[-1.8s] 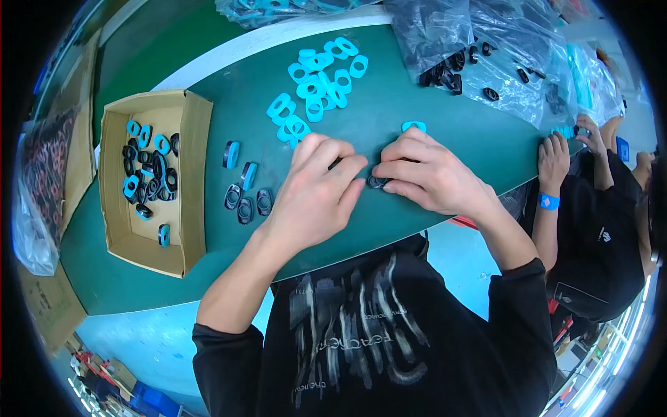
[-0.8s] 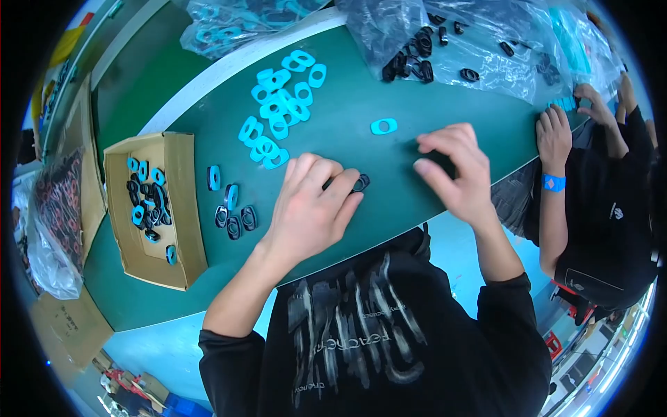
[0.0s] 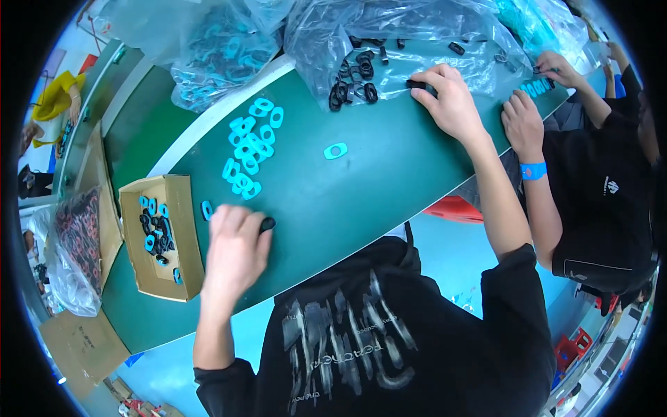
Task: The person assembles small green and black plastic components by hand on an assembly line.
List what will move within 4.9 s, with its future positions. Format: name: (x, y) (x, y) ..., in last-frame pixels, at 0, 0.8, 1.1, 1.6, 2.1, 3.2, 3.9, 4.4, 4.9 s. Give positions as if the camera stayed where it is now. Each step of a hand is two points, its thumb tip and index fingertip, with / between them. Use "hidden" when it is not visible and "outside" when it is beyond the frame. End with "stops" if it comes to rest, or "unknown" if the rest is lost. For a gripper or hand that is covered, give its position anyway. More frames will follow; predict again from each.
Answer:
teal oval plastic plate: (336, 151) (326, 180) (322, 181) (321, 188) hidden (315, 200) (334, 198) (338, 197) hidden
black oval plastic part: (416, 84) (368, 159) (347, 173) (316, 187) (371, 174) (333, 162) (318, 199) (318, 200) hidden
bunch of assembled black and teal parts: (207, 212) (207, 212) (207, 212) (207, 212) (207, 212) hidden (211, 231) (209, 234) (222, 224)
left hand: (264, 236)/(261, 216) (319, 179)/(322, 169) (316, 194)/(311, 172) (280, 233)/(274, 213) (342, 209)/(335, 185) (244, 235)/(225, 212) (249, 235)/(235, 217) (252, 235)/(235, 217) (251, 228)/(235, 219)
right hand: (418, 93)/(416, 72) (377, 165)/(373, 148) (357, 182)/(355, 164) (332, 194)/(322, 179) (378, 183)/(381, 157) (340, 172)/(342, 156) (342, 203)/(327, 189) (344, 203)/(327, 188) (226, 232)/(217, 197)

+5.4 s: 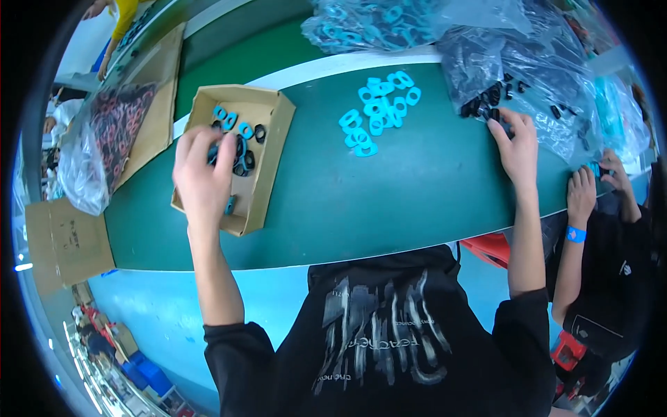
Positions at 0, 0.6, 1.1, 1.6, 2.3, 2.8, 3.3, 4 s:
black oval plastic part: (496, 115) (459, 154) (449, 174) (437, 175) (411, 176) (403, 188) (383, 202) (417, 187)
teal oval plastic plate: hidden (382, 177) (369, 200) (377, 207) (388, 218) (383, 199) stops
left hand: (233, 141)/(223, 140) (374, 188)/(374, 176) (373, 214)/(361, 203) (386, 208)/(381, 189) (379, 212)/(372, 203) (370, 215)/(365, 199) (360, 210)/(359, 196) (370, 212)/(370, 196)
right hand: (493, 121)/(501, 107) (460, 168)/(456, 156) (455, 184)/(455, 164) (440, 185)/(439, 166) (414, 188)/(413, 170) (403, 200)/(398, 180) (394, 206)/(379, 192) (427, 191)/(416, 171)

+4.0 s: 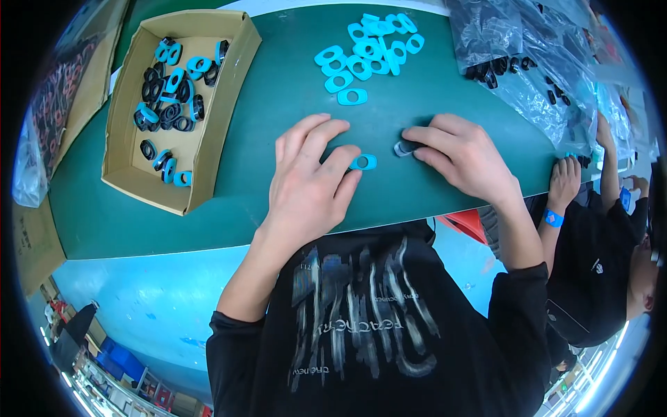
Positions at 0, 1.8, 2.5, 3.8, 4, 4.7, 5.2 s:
black oval plastic part: (405, 148) hidden hidden (401, 168) (401, 168) (297, 129) (300, 143)
bunch of black oval plastic parts: (490, 71) hidden (439, 95) (453, 88) stops
teal oval plastic plate: hidden hidden hidden (379, 149) (375, 145) (364, 135) (361, 135)
black oval plastic part: hidden hidden hidden (424, 172) (435, 166) (403, 157) (366, 134)
teal oval plastic plate: hidden (324, 55) (296, 64) stops
left hand: (349, 174)/(353, 156) (386, 112)/(368, 71) (360, 141)/(351, 137) (362, 162)/(375, 140) (370, 156)/(386, 128) (291, 139)/(297, 121) (293, 157)/(296, 133)

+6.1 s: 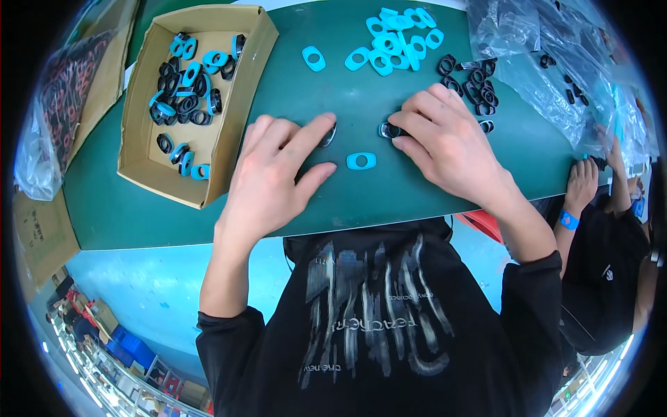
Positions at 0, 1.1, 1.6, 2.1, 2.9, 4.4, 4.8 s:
black oval plastic part: (328, 136) (324, 137) (332, 152) (325, 152) (368, 160) hidden hidden
teal oval plastic plate: (314, 58) (314, 58) (314, 58) (314, 58) (314, 58) (343, 115) (349, 132)
black oval plastic part: hidden hidden hidden hidden hidden (426, 106) (376, 149)
left hand: (317, 165)/(327, 129) (318, 154)/(325, 128) (323, 164)/(335, 141) (326, 164)/(322, 137) (353, 168)/(374, 148) (329, 128)/(333, 107) (367, 167)/(370, 136)
right hand: (402, 142)/(397, 119) (398, 136)/(392, 117) (390, 154)/(390, 127) (368, 173)/(362, 152) (394, 137)/(395, 113) (435, 114)/(435, 93) (386, 152)/(378, 125)

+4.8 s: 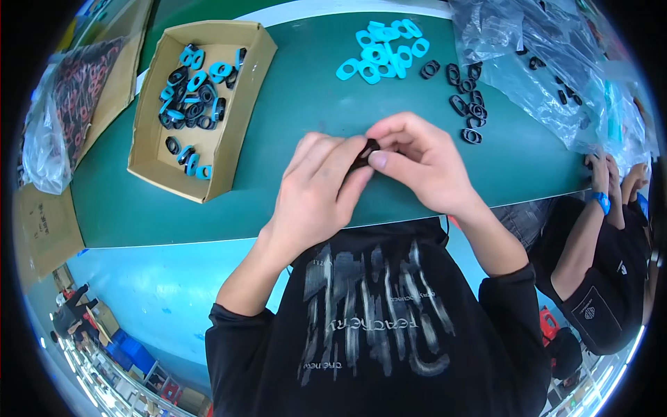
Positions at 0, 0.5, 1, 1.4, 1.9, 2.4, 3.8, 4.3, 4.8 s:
teal oval plastic plate: (341, 136) (347, 156) (344, 159) (345, 161) (348, 158) hidden hidden hidden hidden
black oval plastic part: (367, 152) (349, 148) (343, 158) (345, 162) (349, 157) (343, 162) (346, 161) (348, 165) hidden
black oval plastic part: (429, 69) (422, 86) (362, 99) (352, 142) (423, 160) (422, 150) (381, 142) (382, 145) hidden
teal oval plastic plate: (348, 69) (348, 69) (348, 69) (358, 111) (379, 142) (379, 142) (377, 144) (379, 147) hidden
teal oval plastic plate: (369, 72) (369, 72) (368, 73) (380, 90) (384, 100) (384, 100) (384, 100) (384, 100) (375, 98)
left hand: (358, 169)/(360, 139) (342, 167)/(347, 141) (339, 170)/(341, 151) (340, 175)/(340, 156) (342, 167)/(344, 147) (336, 173)/(339, 154) (343, 172)/(344, 150) (345, 175)/(346, 154) (352, 165)/(351, 144)
right hand: (376, 155)/(368, 130) (430, 91)/(422, 76) (377, 102)/(366, 88) (371, 148)/(361, 130) (432, 165)/(427, 147) (431, 171)/(424, 148) (392, 149)/(378, 132) (394, 152)/(379, 135) (385, 111)/(380, 82)

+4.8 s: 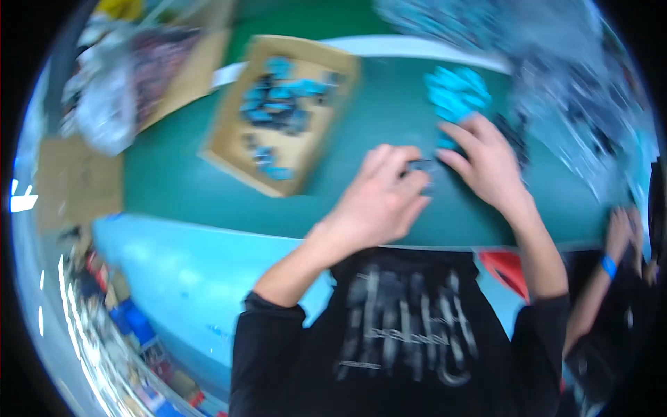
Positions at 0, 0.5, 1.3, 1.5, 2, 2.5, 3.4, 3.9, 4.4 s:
bunch of black oval plastic parts: (511, 138) (518, 132) (499, 186) (498, 184) hidden hidden (503, 190) stops
teal oval plastic plate: (445, 143) (443, 155) (439, 178) (438, 184) (439, 179) (437, 178) (437, 178) (437, 177) (425, 179)
black oval plastic part: hidden hidden (442, 196) (438, 199) (427, 181) (395, 172) hidden hidden (404, 167)
black oval plastic part: hidden hidden (464, 184) (462, 186) (460, 193) (461, 187) (496, 137) (482, 128) (481, 129)
left hand: (417, 197)/(421, 178) (455, 187)/(453, 156) (434, 198)/(451, 179) (426, 208)/(444, 194) (423, 190)/(430, 174) (389, 182)/(402, 166) (400, 181)/(395, 154) (422, 188)/(433, 172) (399, 173)/(406, 159)
right hand: (450, 155)/(450, 129) (518, 139)/(520, 115) (497, 194)/(500, 174) (478, 201)/(475, 178) (463, 204)/(459, 185) (466, 199)/(462, 180) (500, 142)/(499, 130) (484, 136)/(484, 122) (483, 136)/(484, 122)

